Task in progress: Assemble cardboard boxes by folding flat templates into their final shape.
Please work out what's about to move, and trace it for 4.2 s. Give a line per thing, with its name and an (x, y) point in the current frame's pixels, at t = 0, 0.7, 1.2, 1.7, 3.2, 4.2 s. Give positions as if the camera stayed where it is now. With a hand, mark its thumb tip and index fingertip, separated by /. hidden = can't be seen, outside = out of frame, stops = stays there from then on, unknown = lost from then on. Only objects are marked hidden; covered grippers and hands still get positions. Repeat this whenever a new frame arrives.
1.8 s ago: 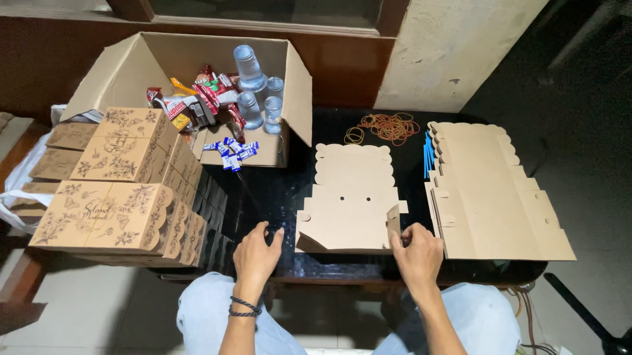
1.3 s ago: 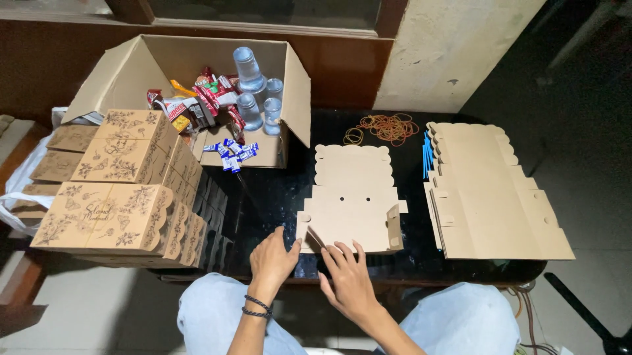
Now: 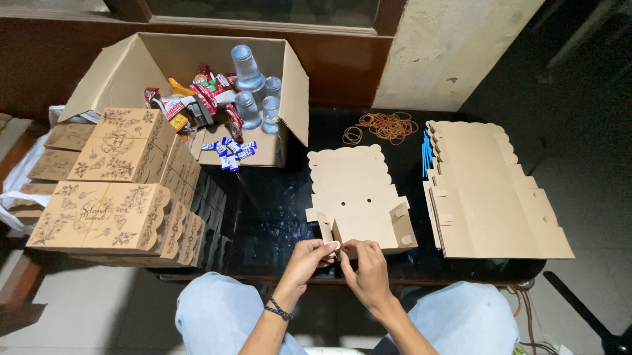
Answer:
cardboard box template with scalloped lid: (355, 204) (356, 204) (356, 203) (356, 203) (336, 209) (337, 211)
left hand: (337, 243)/(335, 253) (336, 243)/(327, 255) (336, 243)/(334, 254) (330, 245)/(336, 248) (312, 255)/(305, 269) (308, 239)/(285, 212)
right hand: (342, 253)/(346, 247) (342, 253)/(341, 251) (342, 254)/(340, 245) (339, 255)/(338, 244) (386, 231)/(383, 223) (367, 233)/(391, 211)

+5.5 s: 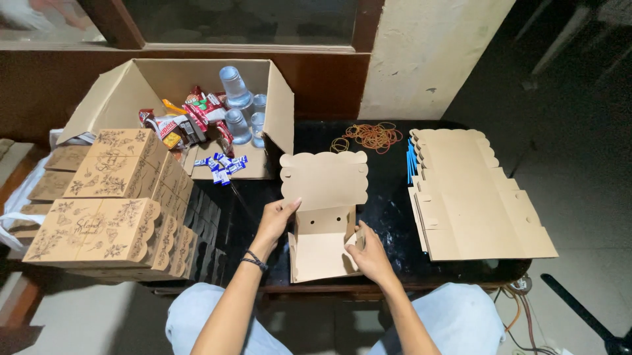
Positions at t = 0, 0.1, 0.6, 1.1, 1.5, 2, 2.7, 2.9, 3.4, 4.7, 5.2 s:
cardboard box template with scalloped lid: (324, 217) (323, 219) (329, 230) (326, 227) (323, 229) (318, 232) stops
left hand: (300, 200)/(301, 204) (299, 204)/(302, 209) (300, 219)/(284, 208) (327, 233)/(331, 223) (352, 239)/(351, 239) (347, 240)/(349, 245) (347, 240)/(346, 246) (346, 240)/(345, 246) (347, 241)/(346, 246) (355, 246)/(354, 243) (349, 249)/(352, 232)
right hand: (348, 249)/(361, 223) (346, 249)/(362, 223) (344, 244)/(356, 225) (347, 251)/(350, 229) (350, 250)/(347, 230) (354, 247)/(350, 234) (364, 239)/(359, 243) (364, 239)/(358, 243) (364, 239)/(358, 243) (357, 239)/(351, 241) (357, 237)/(351, 241)

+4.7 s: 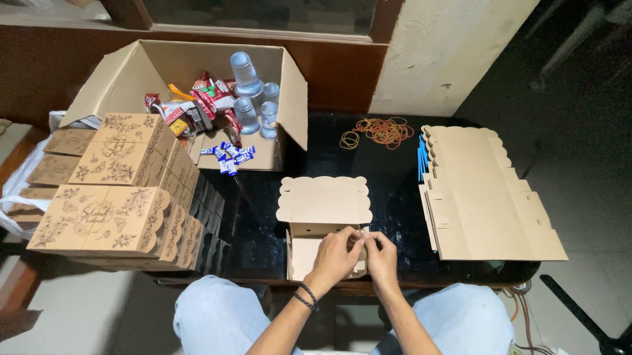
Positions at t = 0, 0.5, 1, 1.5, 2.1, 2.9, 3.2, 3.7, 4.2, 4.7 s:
cardboard box template with scalloped lid: (324, 226) (326, 226) (326, 228) (326, 228) (326, 226) (349, 230) (352, 227) (347, 225) stops
left hand: (364, 243)/(362, 240) (357, 246)/(360, 228) (352, 240)/(361, 229) (352, 244)/(359, 232) (355, 256)/(360, 234) (317, 241)/(310, 243) (319, 249)/(315, 253) (313, 244)/(312, 252) stops
right hand: (365, 236)/(358, 238) (365, 234)/(358, 237) (363, 234)/(356, 240) (357, 238)/(358, 241) (365, 237)/(366, 243) (389, 225)/(398, 214) (340, 247)/(329, 223) (332, 258)/(317, 236) (328, 259)/(316, 238) (324, 256)/(319, 236)

